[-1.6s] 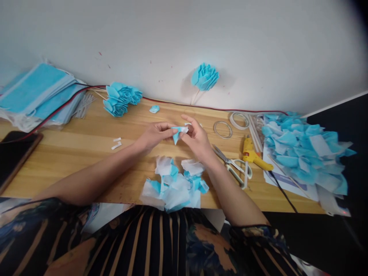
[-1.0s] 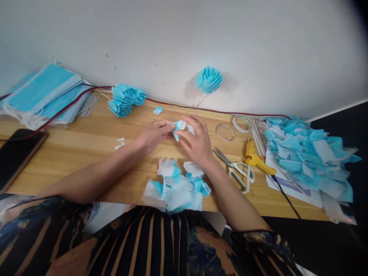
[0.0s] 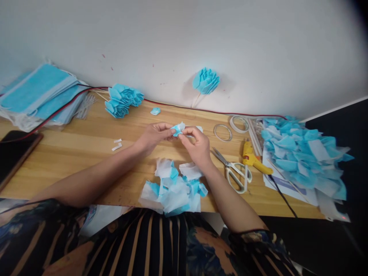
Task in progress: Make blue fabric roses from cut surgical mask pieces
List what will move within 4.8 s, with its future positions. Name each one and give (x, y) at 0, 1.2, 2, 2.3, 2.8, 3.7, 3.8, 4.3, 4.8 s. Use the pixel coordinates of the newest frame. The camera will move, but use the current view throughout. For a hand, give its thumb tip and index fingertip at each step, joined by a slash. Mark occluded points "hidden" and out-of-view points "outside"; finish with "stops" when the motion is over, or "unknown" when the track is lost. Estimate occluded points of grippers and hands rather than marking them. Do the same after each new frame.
folded blue mask petal: (178, 129) (178, 135) (179, 139) (179, 139) (175, 130) (177, 131) (178, 132) (178, 138) (177, 137)
left hand: (179, 131)/(177, 132) (181, 138)/(177, 140) (182, 142)/(178, 144) (182, 139)/(177, 143) (177, 130)/(175, 134) (180, 136)/(176, 137) (179, 135)/(175, 137) (181, 141)/(175, 143) (180, 139)/(176, 141)
right hand: (180, 135)/(181, 136) (184, 134)/(183, 133) (183, 138)/(181, 125) (182, 137)/(182, 124) (180, 141)/(173, 137) (181, 137)/(183, 138) (180, 136)/(185, 131) (183, 135)/(182, 135) (184, 136)/(179, 135)

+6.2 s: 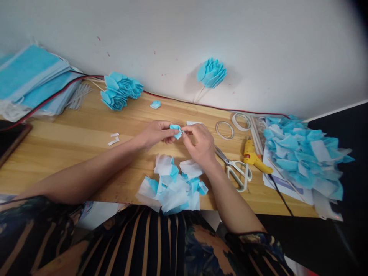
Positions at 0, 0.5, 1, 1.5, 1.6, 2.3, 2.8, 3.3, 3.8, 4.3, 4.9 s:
yellow hot glue gun: (251, 156) (251, 156) (251, 156) (251, 156) (251, 156) (251, 156) (251, 156) (251, 156) (248, 154) (295, 166) (214, 150)
right hand: (185, 133)/(180, 133) (186, 132)/(179, 130) (188, 131)/(183, 126) (185, 132)/(185, 130) (185, 132)/(183, 131) (186, 133)/(183, 135) (187, 133)/(183, 131) (285, 161)/(281, 155) (256, 166)/(251, 151) (271, 172)/(265, 179) (209, 153)/(202, 157)

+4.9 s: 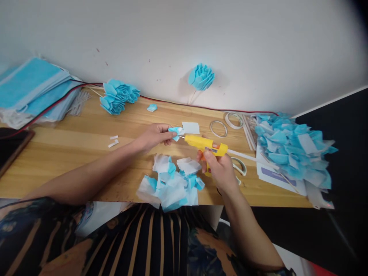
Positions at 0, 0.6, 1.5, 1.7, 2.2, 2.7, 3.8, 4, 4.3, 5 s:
yellow hot glue gun: (207, 146) (208, 146) (206, 149) (237, 150) (249, 156) stops
right hand: (203, 149)/(198, 154) (203, 150)/(201, 157) (200, 155)/(200, 144) (227, 157)/(233, 139) (241, 151)/(238, 144) (180, 131)/(181, 131) (186, 138)/(174, 131) (187, 138)/(173, 131) (186, 136)/(174, 131) (187, 132)/(183, 122)

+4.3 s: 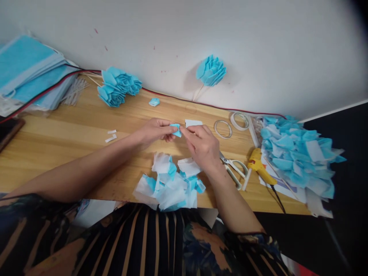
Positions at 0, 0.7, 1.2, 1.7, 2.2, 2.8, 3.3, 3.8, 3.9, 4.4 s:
folded blue mask petal: (177, 130) (178, 132) (179, 135) (180, 137) (181, 133) (178, 130) (177, 134) (183, 132) (184, 132) (180, 130)
left hand: (179, 131)/(176, 135) (179, 132)/(176, 135) (180, 136)/(177, 139) (180, 132)/(176, 134) (181, 123)/(178, 130) (182, 135)/(178, 134) (178, 139)/(174, 139) (183, 137)/(177, 139) (183, 132)/(178, 137) (178, 131)/(174, 133)
right hand: (190, 135)/(178, 129) (190, 131)/(187, 120) (182, 136)/(180, 125) (183, 136)/(181, 123) (184, 134)/(182, 121) (181, 132)/(181, 121) (186, 133)/(183, 122) (188, 131)/(186, 120) (189, 131)/(188, 119) (194, 126)/(189, 119)

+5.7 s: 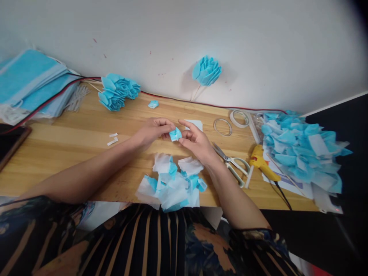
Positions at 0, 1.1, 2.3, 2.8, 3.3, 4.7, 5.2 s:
folded blue mask petal: (175, 135) (178, 142) (168, 109) (165, 110) stops
left hand: (176, 127)/(173, 131) (180, 135)/(176, 140) (146, 95)/(148, 101) (138, 110)/(143, 112) (138, 114)/(140, 114) (92, 229)/(89, 238) (114, 201)/(115, 196)
right hand: (178, 140)/(177, 121) (180, 135)/(180, 127) (174, 105)/(171, 100) (176, 103)/(168, 98) (209, 145)/(203, 140) (208, 174)/(200, 169) (212, 171)/(206, 164)

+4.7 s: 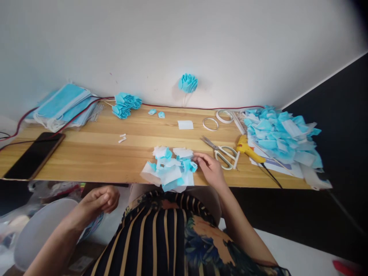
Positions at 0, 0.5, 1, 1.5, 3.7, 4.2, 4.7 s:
yellow hot glue gun: (245, 147) (245, 147) (245, 147) (245, 147) (244, 147) (273, 132) (242, 135)
left hand: (110, 194)/(107, 207) (123, 193)/(124, 189) unknown
right hand: (198, 158)/(192, 155) (202, 155)/(198, 151) (204, 150)/(200, 148) (206, 145)/(203, 142) (253, 157)/(250, 148) (255, 133)/(249, 130) (233, 135)/(224, 135)

